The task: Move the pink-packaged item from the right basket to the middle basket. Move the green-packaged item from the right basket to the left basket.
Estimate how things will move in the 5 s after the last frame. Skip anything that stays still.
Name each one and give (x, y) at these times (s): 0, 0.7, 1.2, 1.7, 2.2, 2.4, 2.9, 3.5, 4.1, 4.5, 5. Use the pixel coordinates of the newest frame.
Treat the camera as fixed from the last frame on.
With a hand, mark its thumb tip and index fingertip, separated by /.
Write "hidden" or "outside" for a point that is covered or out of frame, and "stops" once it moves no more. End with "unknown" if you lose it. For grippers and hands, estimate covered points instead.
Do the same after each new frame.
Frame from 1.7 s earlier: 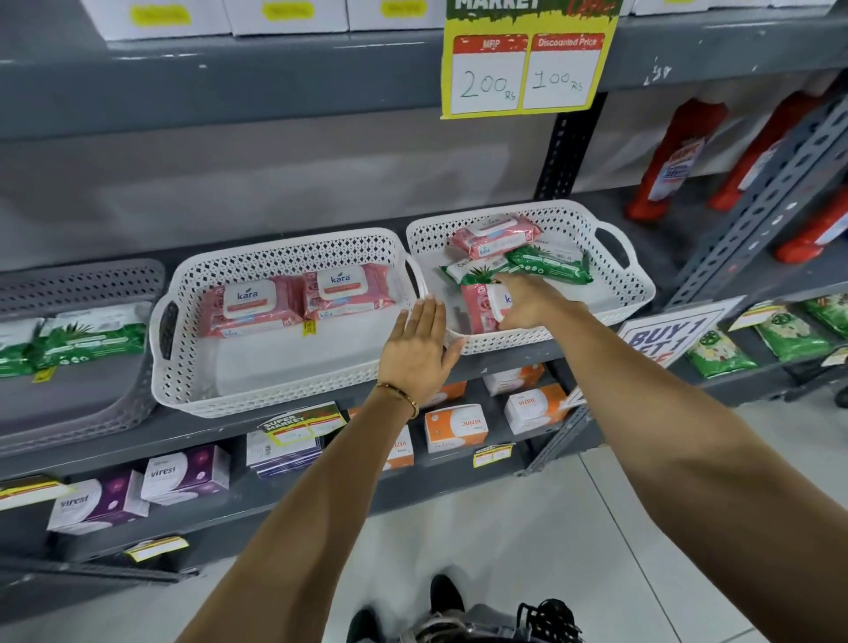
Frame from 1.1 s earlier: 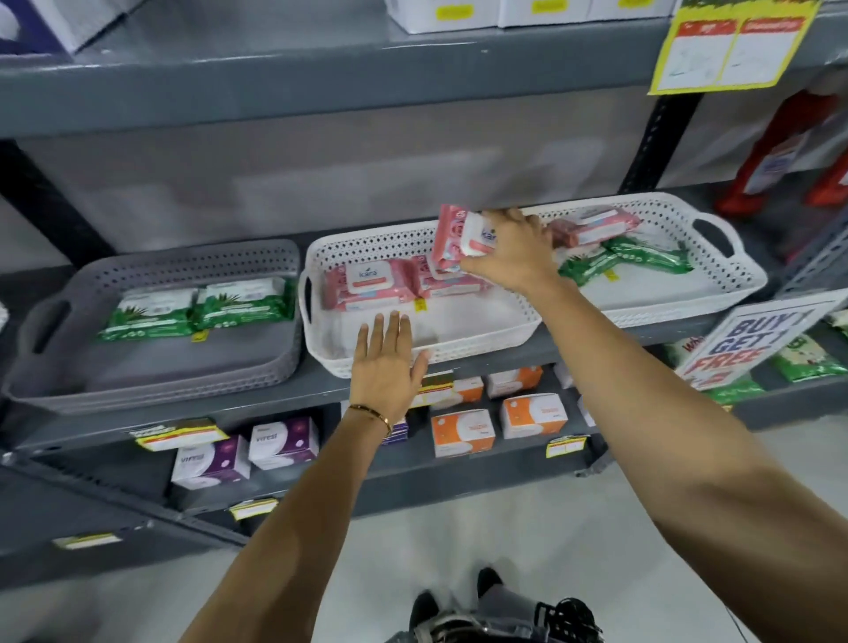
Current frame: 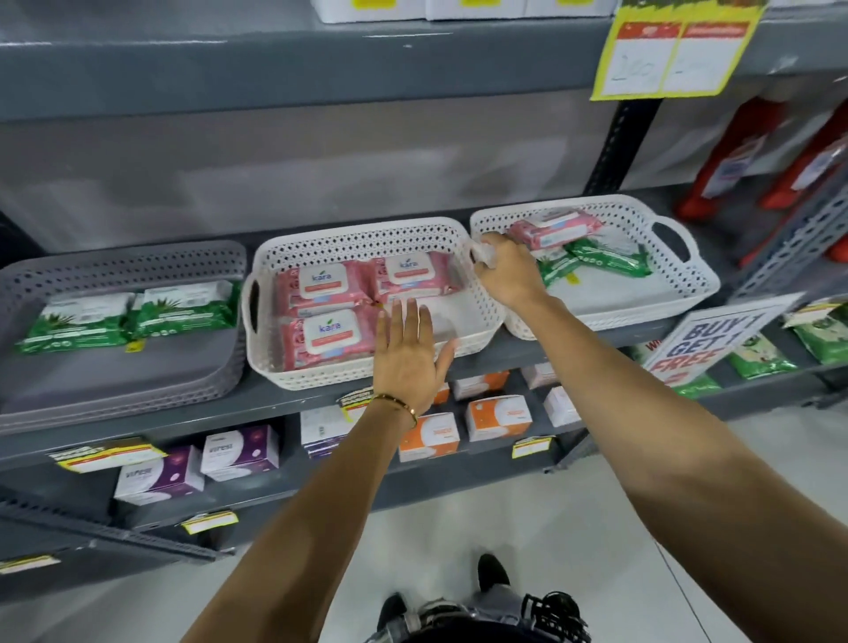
pink Kara wipes pack: (554, 228) (554, 228) (558, 226) (529, 213) (422, 302) (420, 315) (434, 313) stops
green and white wipes pack: (553, 264) (553, 264) (553, 264) (553, 264) (553, 264) (553, 264) (553, 264) (533, 266) (527, 273) (528, 244) (375, 242)
left hand: (453, 340)/(419, 305) (532, 297)/(497, 275) (531, 297)/(496, 276) (450, 330)/(411, 303) (375, 359)/(338, 327) (381, 355)/(341, 325) (503, 329)/(472, 297) (542, 289)/(503, 263) (538, 290)/(502, 266) (513, 311)/(481, 284) (305, 372)/(268, 331)
right hand: (477, 262)/(478, 243) (556, 245)/(550, 204) (559, 241)/(546, 213) (533, 231)/(525, 200) (427, 311)/(424, 288) (430, 332)/(426, 305) (570, 282)/(557, 253) (569, 266)/(529, 229) (560, 269)/(520, 248) (529, 263)/(539, 229) (371, 271)/(384, 218)

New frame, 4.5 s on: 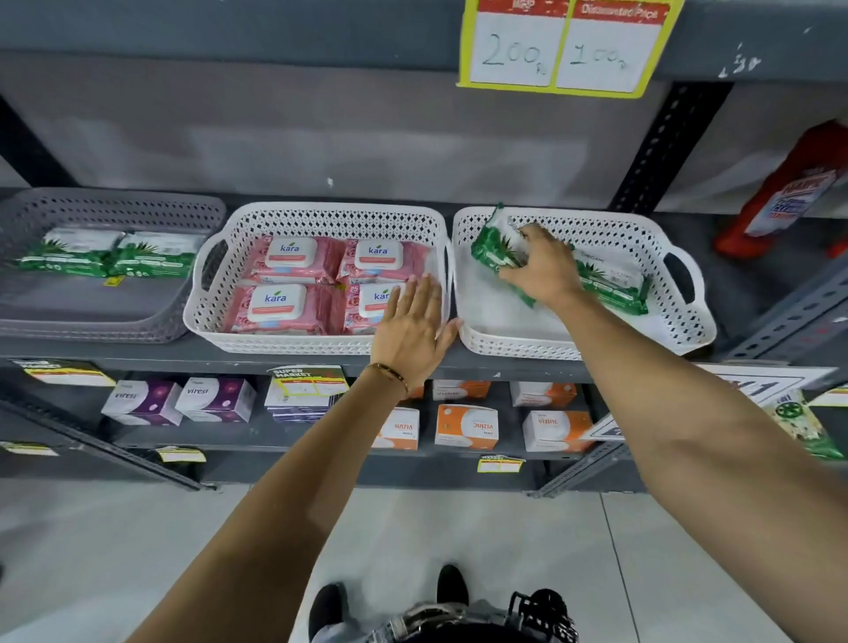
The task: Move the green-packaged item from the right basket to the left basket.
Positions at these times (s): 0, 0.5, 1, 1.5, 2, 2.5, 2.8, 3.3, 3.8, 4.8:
green and white wipes pack: (506, 252) (323, 222) (99, 260) (43, 292) stops
green and white wipes pack: (611, 281) (611, 281) (611, 281) (611, 281) (611, 281) (611, 281) (611, 281) (591, 279) (583, 282) (126, 278)
left hand: (455, 319)/(433, 284) (226, 336)/(205, 290) (25, 329)/outside outside (98, 311)/(96, 280) (267, 312)/(246, 284) (263, 310)/(240, 288) (259, 311)/(241, 293) (255, 311)/(243, 299) (3, 344)/(13, 301)
right hand: (500, 272)/(520, 237) (307, 249)/(337, 197) (61, 281)/(94, 257) outside/(27, 227) (168, 212)/(179, 186) (473, 252)/(484, 230) (550, 296)/(576, 252) (560, 301)/(593, 272) (579, 306)/(597, 277) (117, 306)/(119, 257)

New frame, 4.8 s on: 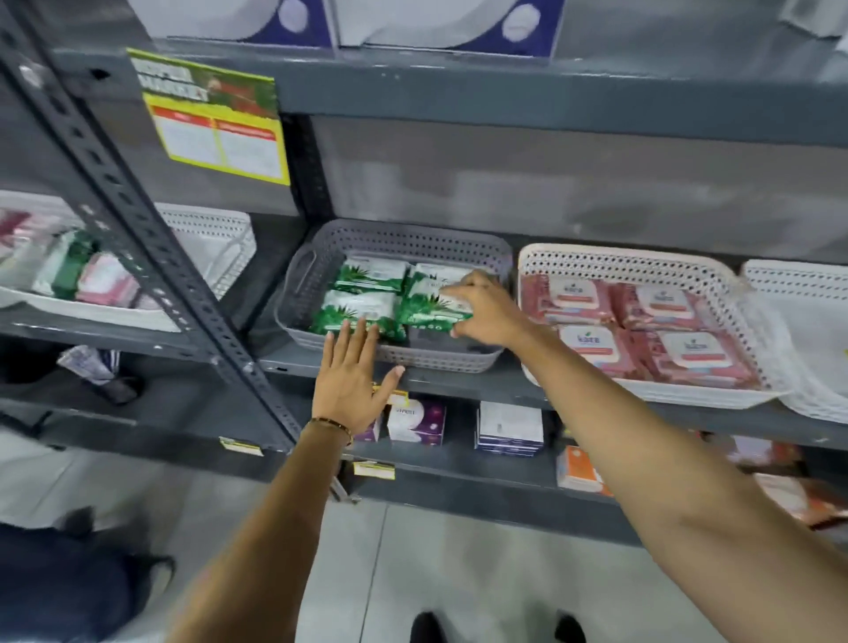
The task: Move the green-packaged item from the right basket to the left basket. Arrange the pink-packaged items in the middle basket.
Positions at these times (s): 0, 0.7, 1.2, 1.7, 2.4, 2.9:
pink Kara wipes pack: (694, 357) (694, 357) (694, 357) (694, 357) (694, 357) (675, 355)
green and white wipes pack: (439, 308) (432, 322) stops
left hand: (401, 366)/(370, 324) (376, 281)/(346, 259) (395, 291)/(381, 262) (402, 266)/(385, 240) (616, 329)/(589, 288) (610, 330)/(578, 287)
right hand: (449, 335)/(444, 290) (420, 289)/(451, 265) (411, 299)/(432, 269) (437, 265)/(459, 241) (671, 328)/(711, 305) (667, 327)/(712, 305)

